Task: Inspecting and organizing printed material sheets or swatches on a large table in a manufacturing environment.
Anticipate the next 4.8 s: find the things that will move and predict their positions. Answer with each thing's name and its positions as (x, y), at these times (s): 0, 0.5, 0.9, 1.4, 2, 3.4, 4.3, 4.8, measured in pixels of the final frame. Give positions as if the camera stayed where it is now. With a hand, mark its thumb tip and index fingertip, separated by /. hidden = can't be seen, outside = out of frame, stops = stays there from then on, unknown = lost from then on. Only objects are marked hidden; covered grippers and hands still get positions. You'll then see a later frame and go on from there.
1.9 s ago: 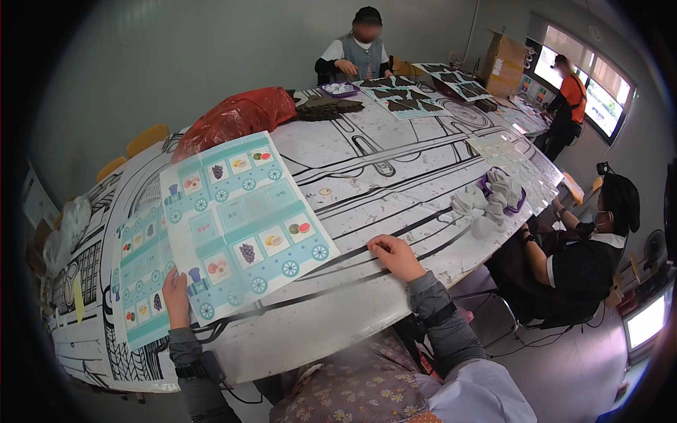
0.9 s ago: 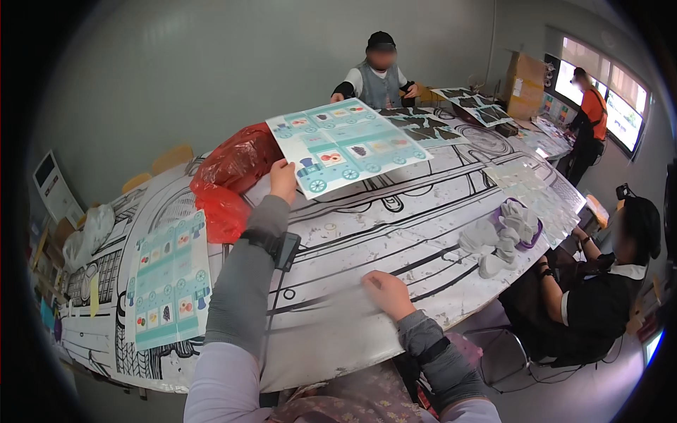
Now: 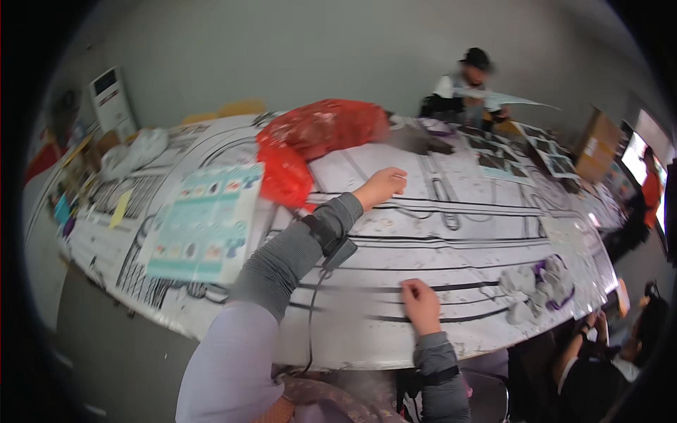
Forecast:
teal fruit-train printed sheet: (203, 219) (200, 219) (199, 221) (196, 218) (244, 148) (316, 180) (280, 167) (289, 169)
left hand: (406, 185)/(406, 178) (182, 249)/(161, 238) (169, 260)/(156, 255) (139, 256)/(143, 248) (154, 217)/(157, 201) (247, 231)/(251, 224) (244, 230)/(250, 220) (241, 228)/(245, 218)
right hand: (406, 288)/(404, 286) (404, 289)/(403, 286) (406, 290)/(405, 286) (403, 291)/(402, 286) (403, 293)/(402, 288) (399, 293)/(400, 289) (390, 214)/(393, 217) (439, 217)/(434, 217)

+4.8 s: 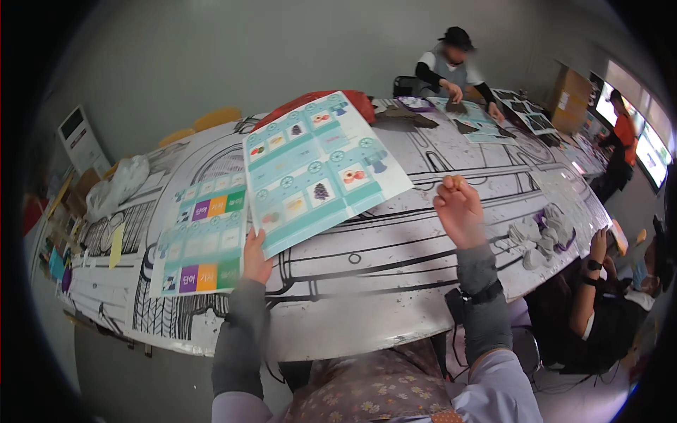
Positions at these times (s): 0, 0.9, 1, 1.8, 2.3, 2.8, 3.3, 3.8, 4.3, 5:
teal fruit-train printed sheet: (314, 161) (295, 171) (297, 170) (294, 172) (311, 173) (330, 175) (332, 181) stops
left hand: (261, 231)/(262, 221) (275, 224)/(272, 211) (276, 224)/(275, 211) (276, 227)/(270, 215) (268, 233)/(263, 223) (266, 234)/(263, 222) (269, 235)/(266, 224) stops
right hand: (463, 183)/(458, 184) (442, 104)/(454, 89) (346, 69)/(368, 46) (294, 230)/(289, 226) (397, 233)/(393, 229) (405, 226)/(412, 229) (406, 227)/(406, 228) (402, 229)/(402, 233) stops

